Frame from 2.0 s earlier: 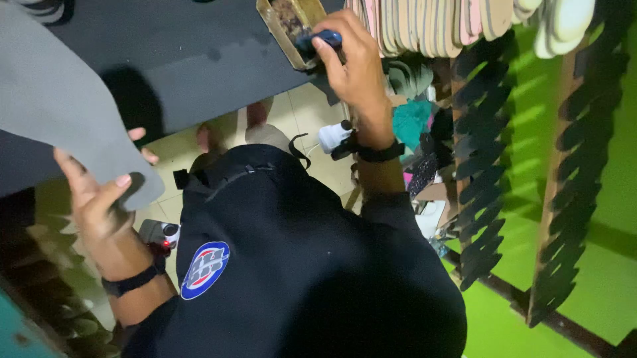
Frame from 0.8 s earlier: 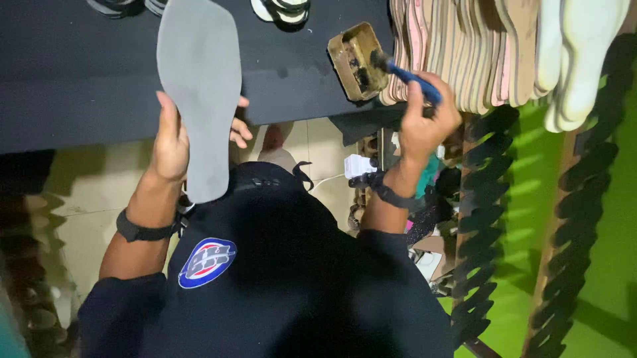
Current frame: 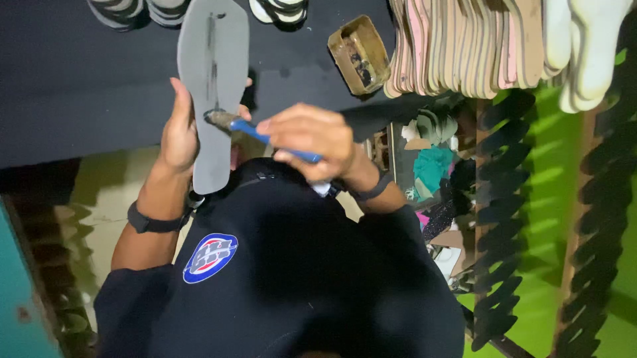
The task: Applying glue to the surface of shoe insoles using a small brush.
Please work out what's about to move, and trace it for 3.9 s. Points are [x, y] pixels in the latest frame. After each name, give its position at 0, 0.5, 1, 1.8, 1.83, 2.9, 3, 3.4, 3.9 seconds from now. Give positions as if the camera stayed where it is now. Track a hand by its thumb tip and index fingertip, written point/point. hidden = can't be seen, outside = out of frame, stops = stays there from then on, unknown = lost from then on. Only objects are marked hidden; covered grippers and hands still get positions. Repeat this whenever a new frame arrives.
gray shoe insole: [214, 87] [201, 86] [204, 90] [202, 84] [203, 84] [224, 81] [212, 76] [229, 90] [234, 79]
blue-handled glue brush: [259, 134] [242, 125] [242, 95] [247, 141] [248, 140] [248, 94] [247, 120] [266, 68] [282, 109]
left hand: [168, 82]/[232, 73] [158, 81]/[230, 100] [162, 86]/[225, 82] [150, 75]/[214, 64] [152, 78]/[215, 65] [187, 84]/[228, 76] [177, 82]/[223, 74] [201, 97]/[229, 75] [200, 86]/[236, 70]
right hand: [273, 154]/[275, 138] [249, 150]/[250, 133] [246, 127]/[251, 111] [253, 163]/[255, 147] [257, 162]/[258, 146] [260, 125]/[263, 114] [260, 141]/[261, 128] [276, 101]/[282, 87] [295, 118]/[297, 105]

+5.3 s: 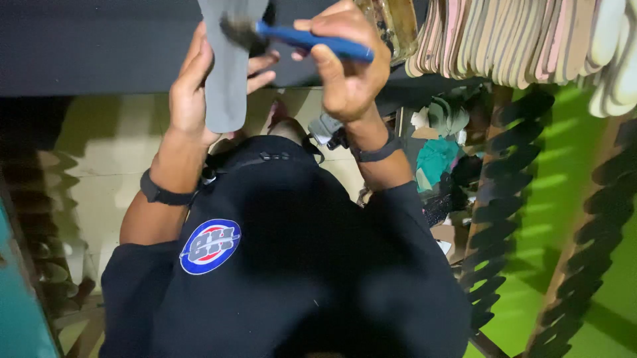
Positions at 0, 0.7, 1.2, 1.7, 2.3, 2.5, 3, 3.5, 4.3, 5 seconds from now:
gray shoe insole: [231, 30] [236, 34] [199, 30] [217, 35] [208, 36] [211, 37] [228, 36] [264, 32] [264, 15] [291, 28]
blue-handled glue brush: [297, 39] [276, 60] [229, 108] [299, 81] [261, 110] [283, 130] [271, 136] [284, 120] [396, 27] [365, 78]
left hand: [200, 45]/[223, 11] [200, 45]/[230, 19] [165, 30]/outside [178, 31]/[201, 7] [175, 38]/[191, 10] [175, 38]/[191, 6] [201, 51]/[218, 20] [244, 54]/[262, 28] [241, 36]/[252, 9] [266, 40]/[280, 9]
right hand: [309, 53]/[311, 35] [296, 32]/[288, 26] [245, 140]/[243, 140] [333, 103]/[328, 85] [270, 134]/[278, 116] [295, 146]/[293, 129] [280, 163]/[284, 145] [282, 154]/[291, 139] [391, 34]/[401, 22] [375, 100]/[383, 82]

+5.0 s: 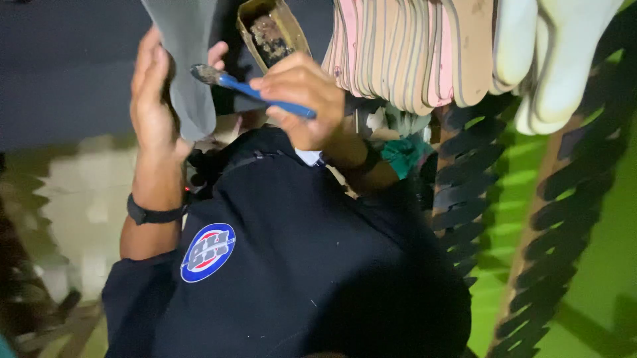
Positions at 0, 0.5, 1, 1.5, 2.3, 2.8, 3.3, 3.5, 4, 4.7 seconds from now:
gray shoe insole: [185, 40] [162, 45] [121, 52] [74, 85] [181, 15] outside [125, 51] [115, 56] [73, 64] outside
blue-handled glue brush: [251, 91] [256, 65] [249, 93] [219, 93] [391, 76] [413, 65] [422, 83] [436, 77] [461, 77] [461, 77]
left hand: [155, 53]/[171, 20] [123, 57]/[144, 25] [79, 70]/[91, 27] [57, 118]/[62, 80] [155, 32]/[172, 10] [185, 33]/[203, 8] [112, 105]/[122, 63] [104, 108]/[114, 69] [82, 110]/[82, 80] outside
right hand: [268, 112]/[269, 94] [256, 98]/[253, 78] [238, 113]/[235, 96] [175, 109]/[167, 97] [413, 89]/[411, 78] [440, 75]/[454, 72] [393, 46]/[405, 39] [393, 38]/[402, 30] [331, 80]/[332, 63] [63, 70]/[67, 64]

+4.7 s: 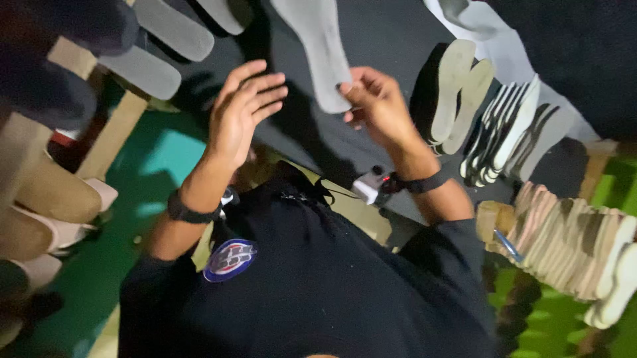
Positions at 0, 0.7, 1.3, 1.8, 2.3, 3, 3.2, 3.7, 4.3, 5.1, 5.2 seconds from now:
gray shoe insole: [314, 30] outside hidden hidden hidden hidden hidden hidden hidden hidden hidden
gray shoe insole: [545, 139] [545, 139] [545, 139] [545, 139] [545, 139] [545, 139] [545, 139] [545, 139] [476, 127] [493, 142] [489, 156]
left hand: [250, 84]/[260, 64] [116, 46]/[136, 38] [129, 49]/[147, 45] [144, 80]/[160, 77] [255, 137]/[265, 133] [492, 227]/[494, 227] [506, 201]/[514, 193] [499, 164]/[505, 157] [503, 145]/[499, 147] [517, 166]/[517, 161] [507, 186]/[515, 177]
right hand: [344, 85]/[341, 83] outside unknown

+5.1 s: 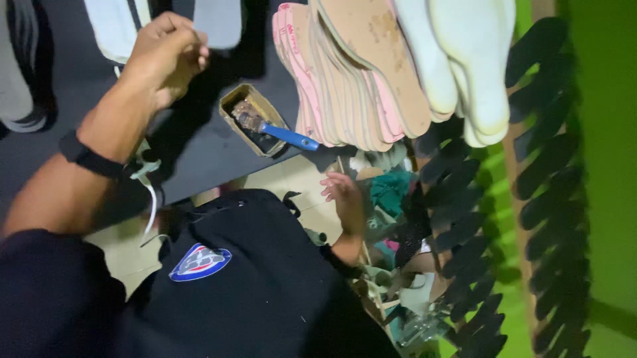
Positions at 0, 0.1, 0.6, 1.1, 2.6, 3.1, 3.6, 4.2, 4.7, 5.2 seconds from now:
blue-handled glue brush: [277, 131] [277, 131] [277, 131] [277, 131] [285, 133] [286, 130] [261, 142] [256, 136] [263, 146] [277, 140]
gray shoe insole: [218, 18] [219, 39] [234, 112] [131, 147] [103, 185] [166, 174] [173, 171] [162, 164] [201, 155] [215, 149]
left hand: [198, 36]/[192, 31] [198, 70]/[193, 54] [192, 199]/[188, 177] [174, 183]/[187, 157] [90, 192]/[152, 174] [116, 168]/[200, 179] [124, 162]/[200, 164] [116, 155]/[189, 154] [170, 145]/[225, 166] [184, 143]/[235, 164]
right hand: [334, 182]/[330, 176] [331, 186]/[329, 177] [249, 196]/[244, 169] [207, 217]/[211, 207] [310, 147]/[316, 133] [312, 138]/[314, 128] [279, 146]/[282, 136] [265, 145]/[264, 134] [272, 153]/[271, 145] [274, 141]/[276, 136]

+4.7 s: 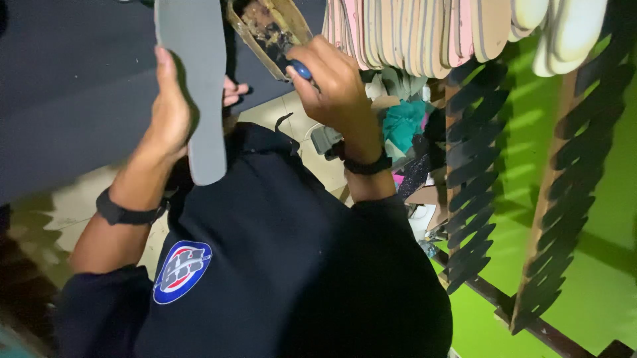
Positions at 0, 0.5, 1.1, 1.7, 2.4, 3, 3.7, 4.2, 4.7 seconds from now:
blue-handled glue brush: [292, 62] [306, 51] [302, 61] [350, 62] [288, 87] [232, 156] [234, 137] [211, 163] [202, 135]
gray shoe insole: [197, 68] [216, 60] [208, 70] [193, 68] [205, 85] [176, 86] [178, 90] [166, 92] [156, 86]
left hand: [155, 54]/[229, 84] [174, 51]/[241, 81] [166, 63]/[234, 93] [147, 70]/[223, 82] [152, 80]/[236, 78] [106, 70]/[205, 65] [109, 67]/[208, 76] [94, 72]/[196, 65] [86, 70]/[182, 63]
right hand: [293, 68]/[293, 58] [294, 50]/[297, 44] [285, 59]/[289, 55] [340, 62]/[341, 54] [333, 82]/[325, 62] [233, 170]/[235, 159] [243, 146]/[238, 122] [228, 179]/[222, 164] [220, 157]/[206, 144]

